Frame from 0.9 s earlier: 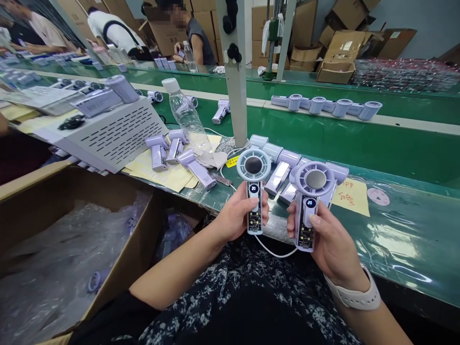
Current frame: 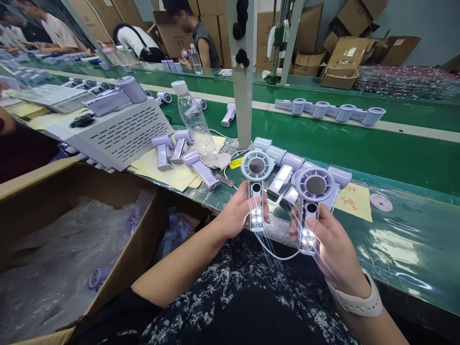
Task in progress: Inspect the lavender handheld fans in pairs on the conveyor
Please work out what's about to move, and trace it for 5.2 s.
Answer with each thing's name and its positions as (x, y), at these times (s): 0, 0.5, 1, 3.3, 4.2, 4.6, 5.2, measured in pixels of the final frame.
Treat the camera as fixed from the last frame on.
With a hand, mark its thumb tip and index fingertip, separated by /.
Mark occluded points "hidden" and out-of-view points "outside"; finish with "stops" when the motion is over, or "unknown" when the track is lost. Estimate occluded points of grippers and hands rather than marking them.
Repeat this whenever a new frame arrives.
light blue handheld fan: (257, 186) (263, 200) (273, 209) (245, 183) (177, 209) (123, 221) (151, 253)
lavender handheld fan: (313, 205) (311, 209) (321, 216) (436, 242) hidden hidden hidden
white wiping cloth: (220, 161) (220, 161) (220, 161) (220, 161) (220, 161) (211, 160) (215, 200)
left hand: (265, 198)/(261, 193) (260, 188)/(259, 192) (279, 217)/(279, 207) (250, 175)/(223, 136) (235, 195)/(229, 177) (209, 210)/(206, 200) (237, 222)/(234, 196)
right hand: (303, 214)/(297, 208) (325, 202)/(297, 205) (326, 205)/(309, 214) (404, 249)/(419, 193) unknown

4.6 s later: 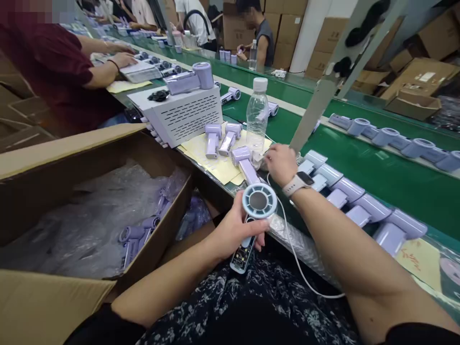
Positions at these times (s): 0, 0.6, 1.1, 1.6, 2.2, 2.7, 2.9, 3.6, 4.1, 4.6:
light blue handheld fan: (252, 222) (254, 259) hidden outside outside outside outside hidden hidden hidden
light blue handheld fan: (310, 163) (310, 163) (310, 163) (314, 161) (294, 179) (318, 216) (306, 207) (297, 185) (301, 191) (296, 195)
lavender handheld fan: (397, 231) (397, 231) (397, 231) (397, 231) (428, 235) (367, 231) (356, 213) (346, 188) (351, 191) (353, 195)
white wiping cloth: (264, 161) (282, 209) (276, 153) stops
white charging cable: (315, 291) (315, 291) (315, 291) (315, 291) (315, 291) (315, 286) (328, 296) (304, 299) (300, 297) (303, 296)
left hand: (273, 218)/(259, 202) (297, 240)/(294, 209) (285, 215)/(268, 192) (313, 180)/(312, 166) (326, 201)/(309, 185) (320, 196)/(326, 223) (313, 189)/(321, 212) (288, 165)/(313, 199) (289, 178)/(314, 205) (283, 183)/(320, 214)
right hand: (270, 154)/(266, 161) (273, 207)/(271, 195) (290, 160)/(301, 134) outside (390, 227)/(414, 218) (359, 235)/(365, 242) (356, 245)/(351, 247) (326, 246)/(310, 259) (323, 243)/(312, 265) (334, 247)/(321, 271)

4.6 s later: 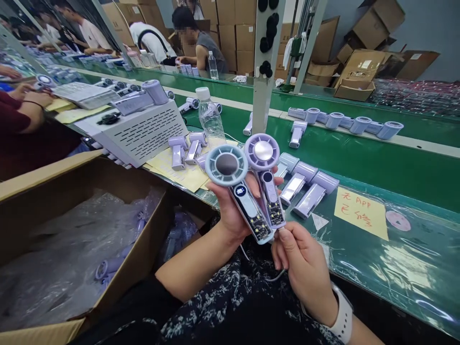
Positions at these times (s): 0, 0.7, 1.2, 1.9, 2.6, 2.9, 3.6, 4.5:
light blue handheld fan: (237, 188) (250, 195) (242, 184) (252, 191) (233, 180) (234, 178) (229, 179) (274, 186)
lavender handheld fan: (266, 176) (278, 183) (272, 178) (276, 182) (244, 168) (244, 170) (240, 169) (343, 186)
lavender handheld fan: (297, 133) (297, 133) (297, 133) (297, 133) (311, 131) (313, 131) (312, 172) hidden
white charging cable: (273, 279) (269, 277) (266, 275) (266, 276) (247, 246) (243, 241) (243, 247) (292, 262)
left hand: (209, 180)/(258, 200) (223, 185)/(267, 204) (213, 172)/(261, 195) (223, 188)/(269, 201) (215, 169)/(246, 183) (219, 168)/(245, 186) (219, 172)/(241, 185) (283, 196)/(284, 187)
right hand: (281, 226)/(277, 250) (282, 225)/(278, 244) (268, 238)/(266, 258) (273, 232)/(273, 257) unknown

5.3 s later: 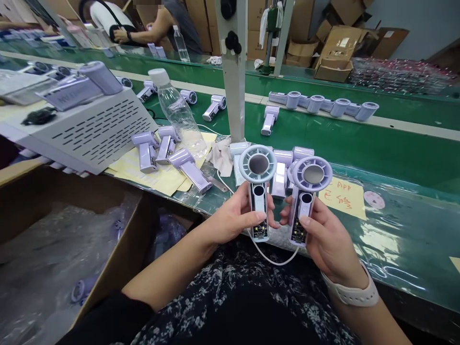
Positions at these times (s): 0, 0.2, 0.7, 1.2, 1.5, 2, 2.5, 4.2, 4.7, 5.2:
light blue handheld fan: (257, 187) (252, 185) (248, 188) (251, 187) (254, 186) (265, 199) (255, 198) (273, 236) (240, 209) (198, 175)
lavender handheld fan: (308, 195) (305, 194) (307, 205) (303, 200) (306, 199) (300, 211) (305, 213) hidden hidden (439, 215)
left hand: (268, 215)/(266, 200) (263, 215)/(261, 191) (258, 200)/(257, 188) (261, 201)/(259, 190) (263, 202)/(258, 192) (255, 201)/(254, 194) (277, 219)/(269, 198) (275, 224)/(274, 214) unknown
right hand: (297, 211)/(292, 197) (296, 211)/(290, 198) (300, 211)/(290, 207) (298, 208)/(289, 204) (298, 208)/(291, 203) (310, 201)/(287, 200) (312, 199)/(295, 210) unknown

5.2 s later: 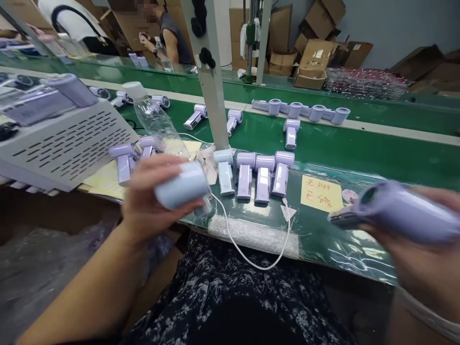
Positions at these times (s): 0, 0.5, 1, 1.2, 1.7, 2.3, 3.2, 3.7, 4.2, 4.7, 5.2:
light blue handheld fan: (183, 187) (256, 215) (433, 200) (433, 200) (433, 200) hidden hidden hidden hidden hidden hidden
light blue handheld fan: (225, 171) (225, 171) (225, 171) (223, 168) (213, 157) (214, 175) (194, 180) (210, 197) (236, 194) (241, 192) (246, 190)
lavender handheld fan: (291, 131) (291, 131) (291, 131) (297, 133) (279, 138) (238, 167) (210, 171) (221, 175) (313, 192) (310, 196) (288, 200)
white charging cable: (263, 269) (263, 269) (263, 269) (263, 269) (263, 269) (266, 282) (245, 286) (242, 281) (264, 274) stops
left hand: (207, 203)/(174, 172) (308, 252)/(287, 193) (256, 188)/(251, 177) (231, 173)/(218, 165) (229, 168)/(231, 163) (191, 171)/(228, 175) (166, 166)/(217, 186) (172, 197)/(231, 200) (233, 194)/(240, 185) (259, 224)/(257, 192) (259, 215)/(250, 196)
right hand: (359, 218)/(393, 192) (268, 254)/(288, 179) (373, 172)/(379, 162) (296, 150)/(300, 143) (290, 164)/(283, 147) (258, 230)/(259, 230) (242, 228)/(242, 245) (251, 220)/(251, 241) (281, 218)/(280, 202) (298, 214)/(290, 207) (287, 215)/(278, 210)

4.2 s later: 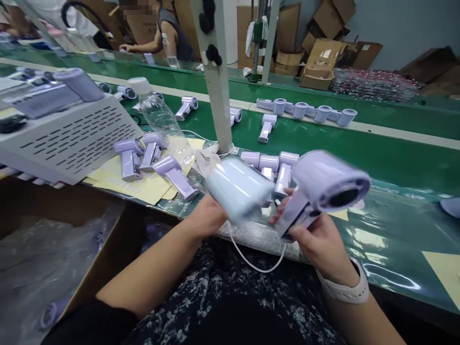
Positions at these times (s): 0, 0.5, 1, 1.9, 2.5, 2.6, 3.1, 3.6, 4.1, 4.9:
light blue handheld fan: (239, 190) (242, 188) (251, 186) (245, 185) (245, 188) (244, 188) (251, 188) (266, 201) (250, 198) (267, 205)
lavender handheld fan: (322, 190) (326, 195) (292, 200) (293, 201) (310, 210) (308, 209) (301, 208) hidden (302, 227) (317, 221)
left hand: (236, 190)/(243, 181) (262, 221)/(260, 189) (262, 213)/(253, 192) (255, 201)/(254, 192) (255, 203)/(255, 193) (255, 202)/(254, 192) (263, 214)/(253, 194) (248, 198)/(256, 192) (247, 187)/(269, 200) (267, 213)/(260, 199)
right hand: (285, 216)/(284, 199) (302, 212)/(294, 205) (291, 213)/(282, 208) (293, 210)/(281, 208) (301, 214)/(286, 209) (300, 213)/(287, 209) (305, 209)/(289, 205) (314, 210)/(297, 205) (294, 213)/(288, 202) (318, 203)/(303, 199)

